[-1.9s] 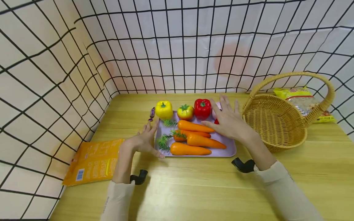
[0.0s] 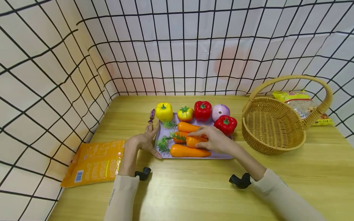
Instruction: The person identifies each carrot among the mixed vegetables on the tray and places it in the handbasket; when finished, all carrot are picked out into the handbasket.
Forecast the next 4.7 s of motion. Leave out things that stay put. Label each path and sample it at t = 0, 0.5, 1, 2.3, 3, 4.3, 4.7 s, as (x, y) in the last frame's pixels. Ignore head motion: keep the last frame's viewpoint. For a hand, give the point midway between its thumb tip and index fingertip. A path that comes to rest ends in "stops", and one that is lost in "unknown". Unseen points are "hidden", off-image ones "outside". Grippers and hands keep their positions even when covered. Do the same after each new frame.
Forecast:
orange carrot with green top: (201, 143) (205, 140) (247, 122) (282, 108) (270, 117) (269, 120) (269, 120)
right hand: (194, 141) (199, 138) (236, 116) (268, 95) (259, 105) (261, 109) (260, 109)

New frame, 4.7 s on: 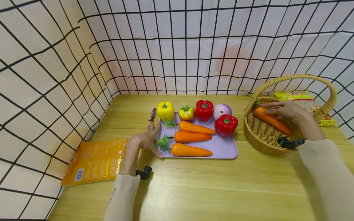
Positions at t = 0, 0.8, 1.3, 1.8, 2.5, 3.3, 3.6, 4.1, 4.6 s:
orange carrot with green top: (190, 151) (190, 151) (190, 151) (190, 151) (188, 151) (196, 139) (200, 135) (200, 132) (204, 122)
right hand: (262, 109) (256, 124) (204, 139) (189, 147) (184, 149) (194, 135) (198, 133) (198, 130) (204, 119)

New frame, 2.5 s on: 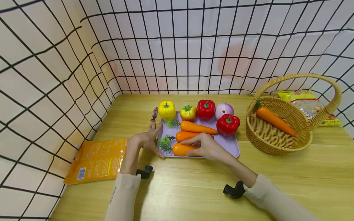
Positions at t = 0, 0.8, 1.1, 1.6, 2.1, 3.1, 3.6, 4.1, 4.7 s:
orange carrot with green top: (190, 150) (197, 138) (201, 134) (201, 132) (205, 121) (224, 110) (236, 111) (260, 115) (278, 120)
darker orange carrot with green top: (191, 136) (191, 136) (191, 136) (191, 136) (193, 132) (175, 140) stops
right hand: (186, 149) (195, 135) (199, 133) (199, 130) (205, 119) (224, 105) (236, 107) (261, 111) (279, 113)

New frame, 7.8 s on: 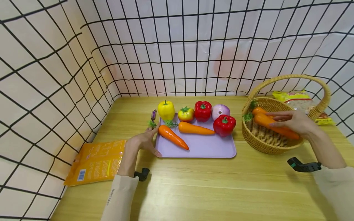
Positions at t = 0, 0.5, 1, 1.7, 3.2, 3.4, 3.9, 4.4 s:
orange carrot with green top: (275, 126) (272, 123) (267, 128) stops
right hand: (268, 120) (267, 116) (262, 121) (262, 122) (178, 134) (174, 133) (171, 132) (176, 137)

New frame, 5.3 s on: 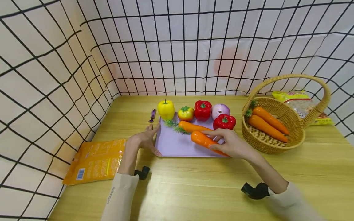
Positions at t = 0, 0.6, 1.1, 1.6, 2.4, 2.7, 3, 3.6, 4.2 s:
darker orange carrot with green top: (208, 142) (235, 130) (267, 125) (288, 120) (277, 105) (274, 110) (273, 111) (272, 114) (272, 114)
right hand: (207, 141) (234, 127) (266, 119) (286, 113) (276, 99) (272, 104) (272, 105) (271, 110) (271, 110)

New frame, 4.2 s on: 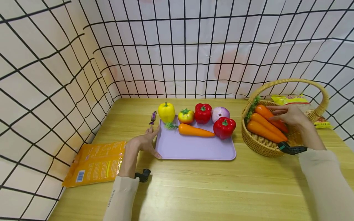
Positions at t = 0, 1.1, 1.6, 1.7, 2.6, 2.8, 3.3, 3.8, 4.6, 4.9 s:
orange carrot with green top: (195, 131) (195, 131) (195, 131) (195, 131) (194, 130) (194, 131) (194, 131) (194, 133) (194, 138) (196, 137)
right hand: (270, 113) (266, 110) (238, 121) (229, 120) (193, 129) (192, 128) (191, 128) (190, 130) (191, 135) (193, 134)

